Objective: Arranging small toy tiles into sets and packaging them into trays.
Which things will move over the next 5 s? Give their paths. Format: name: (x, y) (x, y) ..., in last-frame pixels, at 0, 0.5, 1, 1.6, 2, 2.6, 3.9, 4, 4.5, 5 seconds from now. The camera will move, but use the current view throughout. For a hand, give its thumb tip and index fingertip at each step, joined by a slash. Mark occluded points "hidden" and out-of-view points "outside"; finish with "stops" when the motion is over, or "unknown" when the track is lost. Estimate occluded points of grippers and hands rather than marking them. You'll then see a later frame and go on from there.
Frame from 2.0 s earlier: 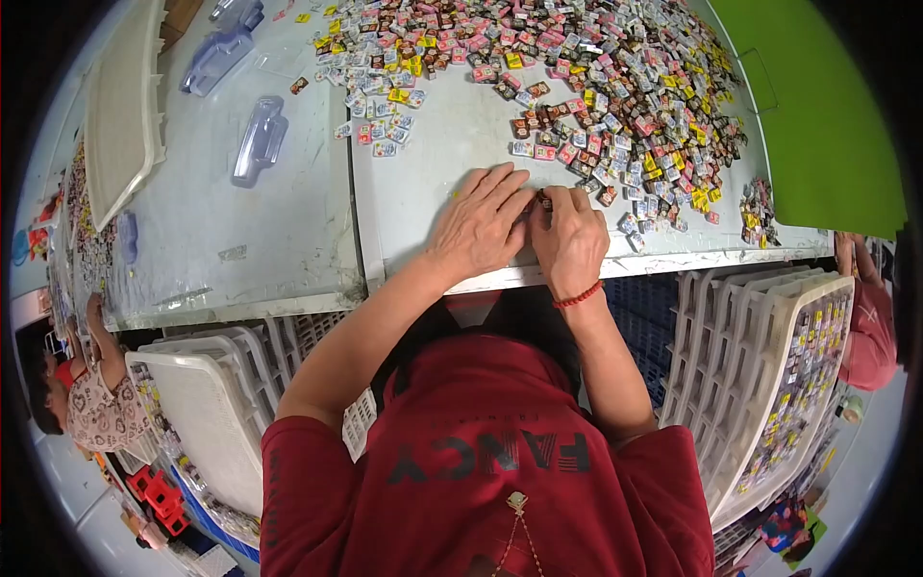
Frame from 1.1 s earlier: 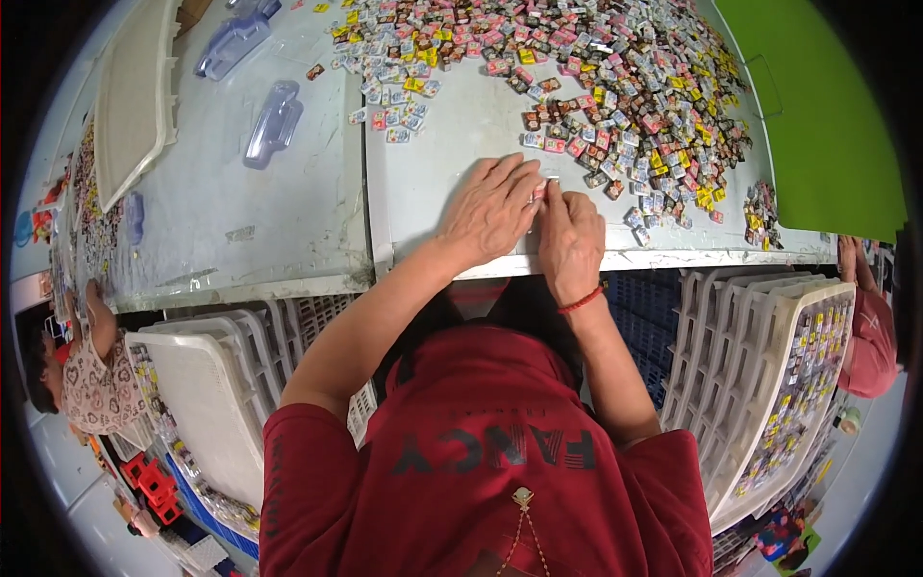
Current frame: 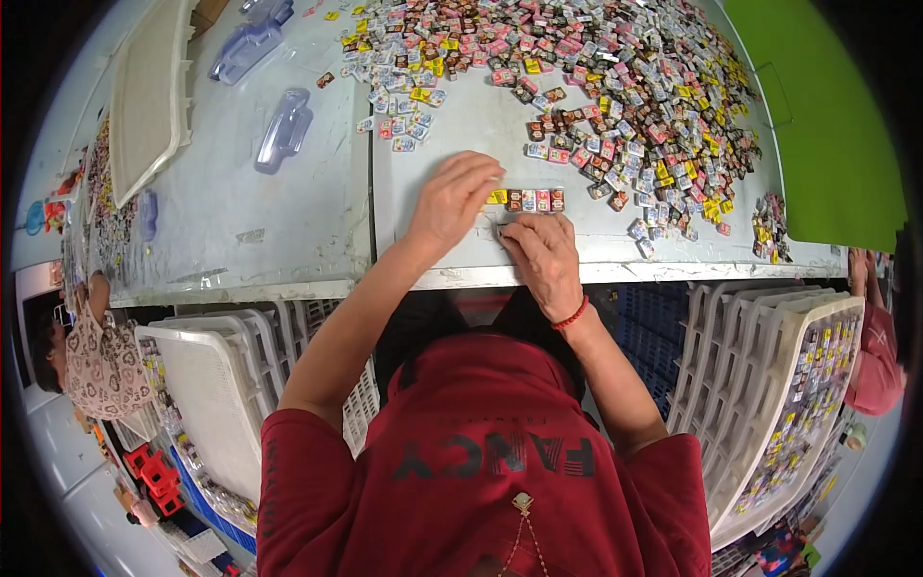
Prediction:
yellow toy tile: (498, 196) (501, 198) (486, 172) (501, 191) (494, 204) (496, 203) hidden hidden (485, 201) (485, 201)
white and blue toy tile: hidden hidden hidden hidden hidden hidden hidden (534, 160) (524, 158) (514, 159)
left hand: (493, 189)/(499, 173) (484, 210)/(490, 198) (487, 183)/(488, 168) (503, 198)/(497, 188) (486, 198)/(484, 188) (489, 200)/(488, 193) (541, 173)/(546, 153) (530, 173)/(534, 149) (518, 171)/(522, 147) (506, 171)/(521, 152)
right hand: (507, 241)/(508, 228) (512, 230)/(512, 219) (529, 219)/(529, 201) (530, 206)/(532, 192) (510, 203)/(512, 194) (511, 201)/(513, 193) (595, 176)/(600, 162) (599, 181)/(603, 164) (585, 187)/(589, 169) (572, 187)/(575, 168)

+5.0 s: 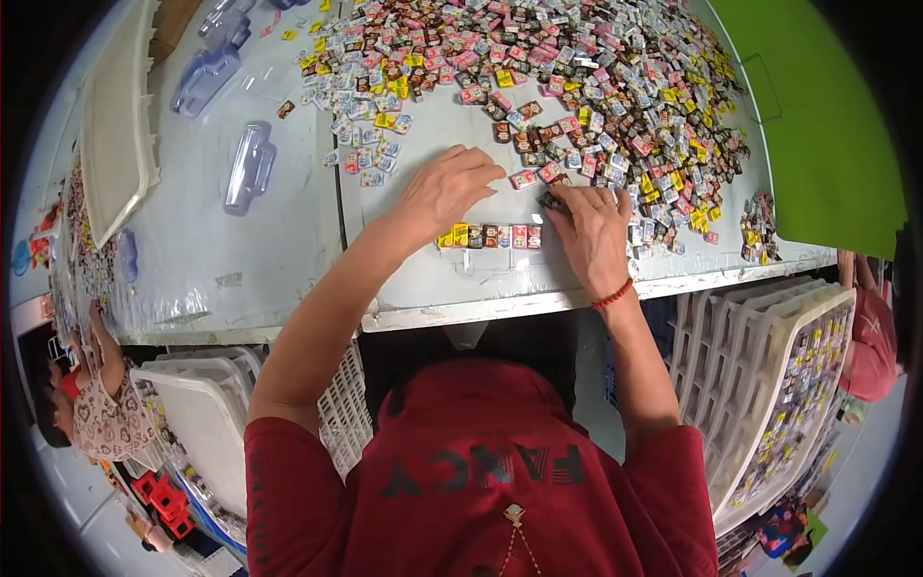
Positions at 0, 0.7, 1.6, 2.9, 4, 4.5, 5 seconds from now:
white and blue toy tile: (491, 188) (475, 193) (475, 193) (475, 193) (523, 258) (504, 256) (505, 256)
dark brown toy tile: (551, 201) (536, 170) (531, 214) (495, 249) stops
dark brown toy tile: hidden hidden (504, 128) (481, 259) stops
left hand: (483, 195)/(498, 174) (489, 178)/(495, 153) (503, 136)/(507, 121) (478, 273)/(480, 259) (500, 275)/(509, 220) (503, 277)/(511, 220) (472, 271)/(455, 205)
right hand: (554, 208)/(556, 189) (537, 162)/(545, 145) (536, 222)/(536, 199) (516, 281)/(501, 252) (533, 264)/(526, 245) (519, 271)/(514, 259) (575, 253)/(573, 232)

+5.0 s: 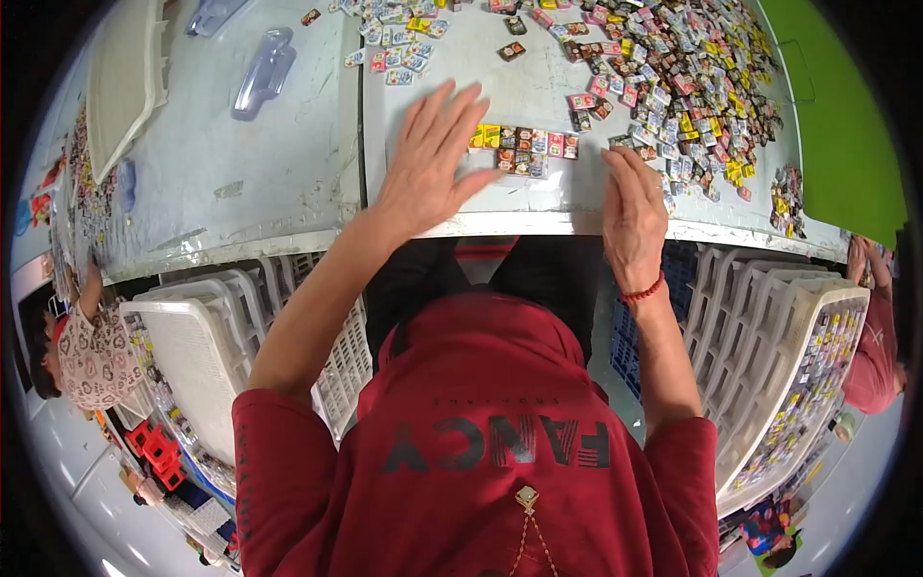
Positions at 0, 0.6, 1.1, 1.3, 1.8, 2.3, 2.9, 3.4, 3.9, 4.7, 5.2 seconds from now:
clear plastic tray with tiles: (524, 146) (513, 146) (284, 168) (251, 174) stops
clear plastic tray: hidden hidden hidden hidden hidden (254, 80) (259, 72) (351, 91) (507, 154) stops
yellow toy tile: (492, 136) (483, 137) (264, 168) (236, 173) stops
white and blue toy tile: (538, 166) (529, 164) (299, 179) (268, 183) hidden hidden hidden (262, 180) stops
dark brown toy tile: (522, 163) (514, 162) (288, 181) (256, 184) hidden hidden hidden (251, 183) stops
dark brown toy tile: (505, 160) (496, 162) (272, 185) (243, 189) hidden hidden hidden (243, 187) stops
left hand: (499, 181)/(488, 106) (452, 128)/(452, 98) (249, 164)/(241, 148) (221, 161)/(212, 151) (310, 70)/(294, 62) (296, 59)/(293, 65) (271, 54)/(276, 62) (427, 116)/(427, 105) (566, 110)/(586, 104) (556, 87)/(556, 78) (579, 81)/(571, 70)
right hand: (610, 176)/(610, 152) (579, 153)/(582, 132) (345, 157)/(346, 132) (340, 140)/(326, 111) (387, 46)/(382, 24) (377, 80)/(380, 46) (404, 173)/(394, 146) (494, 175)/(491, 154) (604, 127)/(610, 110) (607, 136)/(609, 117) (604, 143)/(606, 126)

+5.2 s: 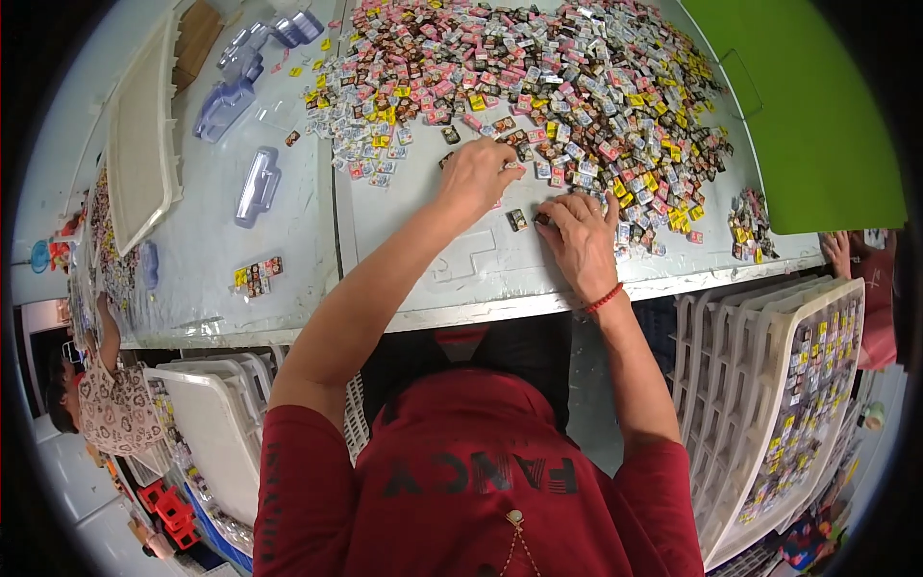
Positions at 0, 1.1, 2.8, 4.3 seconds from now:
left hand: (516, 171)/(509, 161) (478, 178)/(485, 159) (497, 179)/(495, 154) (468, 187)/(467, 170)
right hand: (544, 225)/(543, 209) (522, 154)/(512, 133) (541, 175)/(538, 150) (547, 170)/(543, 148)

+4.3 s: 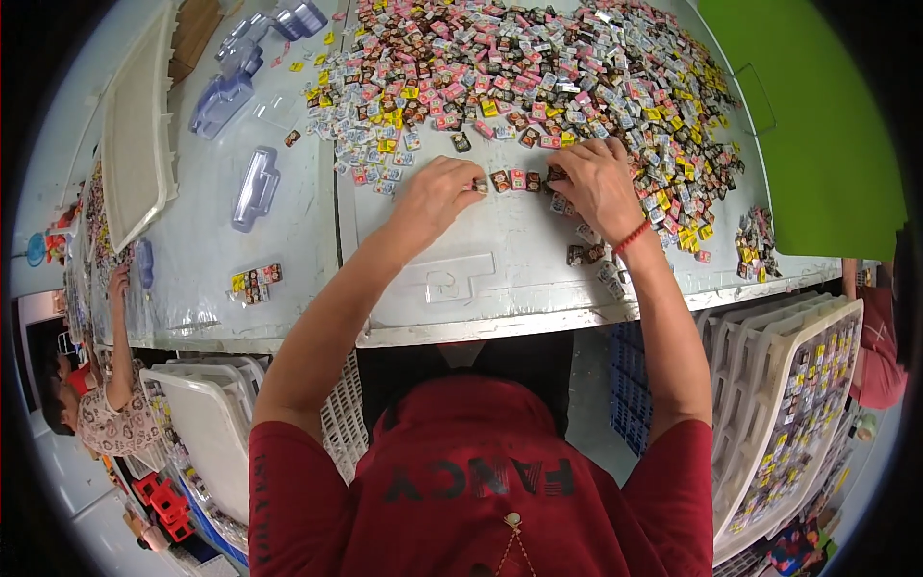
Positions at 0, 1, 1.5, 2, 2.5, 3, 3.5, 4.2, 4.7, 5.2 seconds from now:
row of pink and brown toy tiles: (516, 180) (493, 191) (483, 192) (485, 189) (487, 186) (486, 188) (487, 185) (490, 179) (491, 192) (451, 265)
left hand: (476, 197)/(476, 179) (462, 215)/(464, 189) (443, 209)/(442, 189) (454, 210)/(454, 177) (454, 207)/(458, 177) (456, 205)/(458, 172) (464, 204)/(468, 169) (476, 199)/(484, 166) (474, 204)/(480, 179) (437, 284)/(440, 263)
right hand: (558, 182)/(556, 160) (535, 211)/(536, 190) (626, 207)/(636, 198) (635, 210)/(640, 202) (550, 221)/(556, 202) (545, 209)/(550, 191) (543, 206)/(541, 187) (538, 187)/(523, 161) (532, 199)/(518, 175) (502, 266)/(480, 245)

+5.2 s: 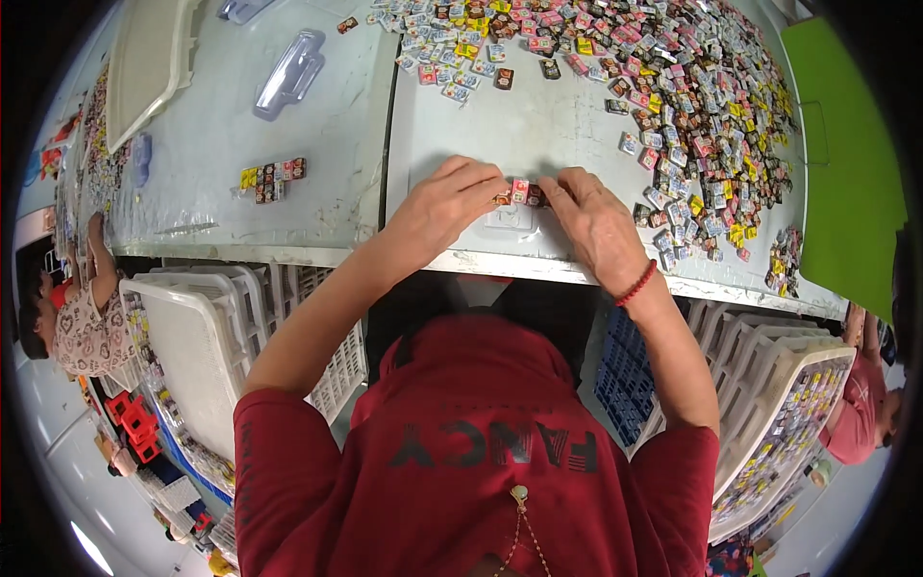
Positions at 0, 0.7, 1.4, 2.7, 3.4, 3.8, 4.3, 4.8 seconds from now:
left hand: (492, 209)/(502, 187) (499, 212)/(506, 177) (505, 210)/(521, 181) (506, 209)/(516, 159) (504, 233)/(520, 168) (498, 186)/(504, 136) (470, 55)/(468, 44) (473, 57)/(472, 33)
right hand: (567, 206)/(549, 178) (553, 202)/(557, 186) (549, 201)/(554, 188) (521, 198)/(523, 177) (526, 193)/(533, 177) (548, 175)/(554, 150) (506, 53)/(508, 53) (546, 86)/(545, 65)

